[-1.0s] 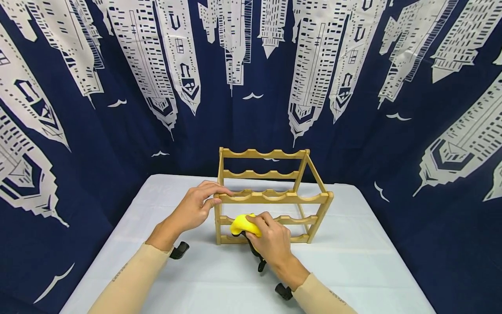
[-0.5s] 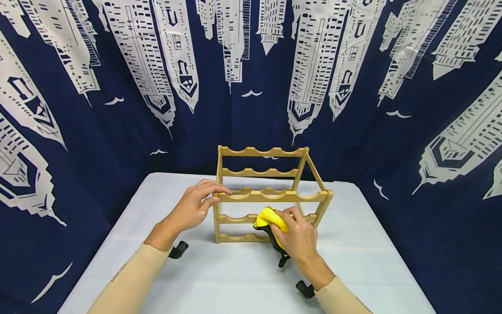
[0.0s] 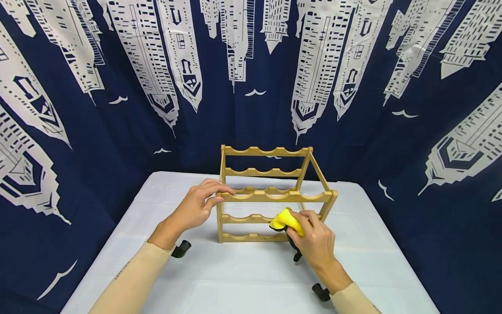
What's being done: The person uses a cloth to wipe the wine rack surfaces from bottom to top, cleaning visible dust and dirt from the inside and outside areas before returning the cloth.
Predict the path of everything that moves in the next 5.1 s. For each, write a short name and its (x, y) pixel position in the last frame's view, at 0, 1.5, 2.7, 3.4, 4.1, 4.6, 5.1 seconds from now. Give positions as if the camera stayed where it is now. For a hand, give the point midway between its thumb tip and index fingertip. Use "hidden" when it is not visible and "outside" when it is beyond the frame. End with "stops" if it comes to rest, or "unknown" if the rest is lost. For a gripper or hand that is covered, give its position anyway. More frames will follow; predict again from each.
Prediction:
yellow cloth with black trim: (287, 223) (271, 225) (233, 227) (231, 226) (242, 223) (228, 205) (231, 204)
left hand: (235, 196) (235, 197) (235, 197) (236, 197) (228, 193) stops
right hand: (297, 219) (278, 216) (238, 218) (236, 219) (247, 215) (233, 200) (238, 202)

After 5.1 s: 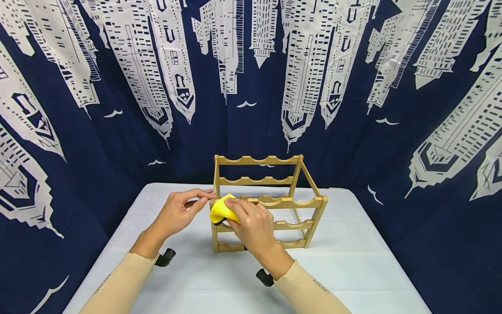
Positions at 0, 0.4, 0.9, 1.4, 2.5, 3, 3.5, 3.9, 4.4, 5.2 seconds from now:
yellow cloth with black trim: (224, 210) (237, 208) (258, 210) (271, 209) (306, 210) (319, 210) (326, 223) (322, 235) (318, 257) (335, 230)
left hand: (217, 199) (219, 201) (221, 203) (220, 203) (220, 204) (219, 203) (221, 202) (229, 204) (228, 204) (224, 205)
right hand: (231, 209) (245, 206) (262, 202) (279, 206) (316, 203) (328, 198) (336, 209) (329, 222) (319, 244) (334, 216)

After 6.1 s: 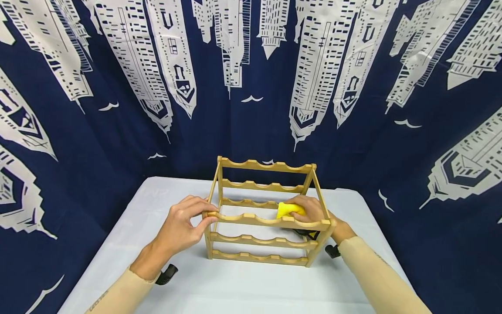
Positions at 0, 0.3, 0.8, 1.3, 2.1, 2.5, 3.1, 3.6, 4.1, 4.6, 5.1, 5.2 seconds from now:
yellow cloth with black trim: (292, 214) (277, 212) (266, 211) (257, 210) (249, 213) (261, 212) (281, 214) (267, 209) (258, 199) (258, 197) (271, 193) (273, 192)
right hand: (293, 208) (280, 206) (270, 206) (261, 203) (258, 211) (269, 210) (290, 213) (276, 212) (266, 200) (264, 195) (280, 192) (283, 193)

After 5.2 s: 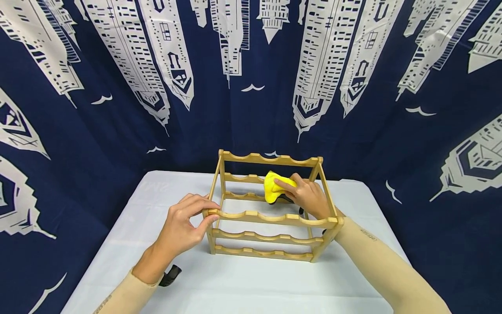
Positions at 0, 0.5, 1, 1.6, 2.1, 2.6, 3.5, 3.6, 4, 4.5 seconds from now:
yellow cloth with black trim: (276, 187) (282, 184) (259, 175) (259, 170) (275, 170) (288, 178) (314, 197) (315, 198) (322, 201) (335, 208)
left hand: (225, 213) (225, 214) (225, 215) (224, 214) (224, 214) (223, 213) (253, 216) (266, 218) (321, 223) (333, 222)
right hand: (286, 187) (293, 186) (271, 178) (270, 170) (287, 169) (299, 177) (331, 199) (333, 200) (337, 203) (343, 203)

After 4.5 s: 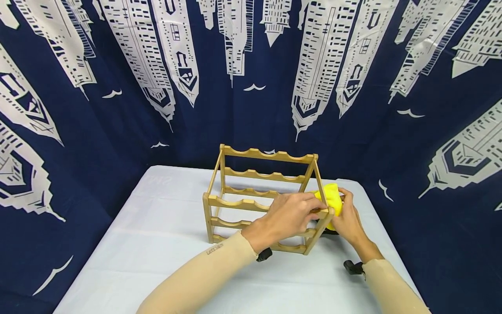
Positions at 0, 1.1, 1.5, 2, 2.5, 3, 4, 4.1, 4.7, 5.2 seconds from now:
yellow cloth with black trim: (330, 203) (316, 210) (310, 214) (305, 219) (302, 223) (285, 236) (247, 259) (247, 261) (244, 261) (246, 243)
wooden wine rack: (266, 199) (236, 193) (234, 193) (235, 194) (252, 195) stops
left hand: (327, 213) (268, 212) (256, 213) (250, 212) (243, 211) (244, 215) stops
right hand: (338, 199) (327, 203) (320, 206) (316, 211) (315, 215) (292, 228) (252, 242) (250, 249) (248, 250) (255, 229)

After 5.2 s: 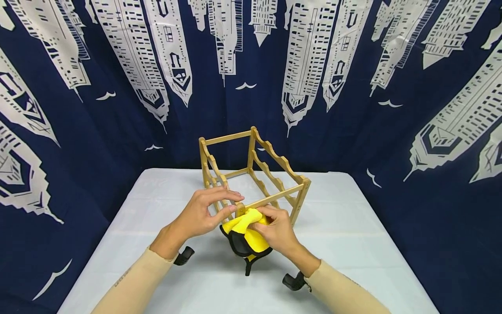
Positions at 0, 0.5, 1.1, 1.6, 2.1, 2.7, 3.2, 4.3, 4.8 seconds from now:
yellow cloth with black trim: (246, 232) (268, 233) (251, 249) (251, 253) (271, 239) (270, 240) (260, 246) (271, 219) (255, 209)
right hand: (254, 219) (269, 225) (250, 241) (251, 247) (277, 232) (274, 234) (261, 241) (280, 212) (257, 204)

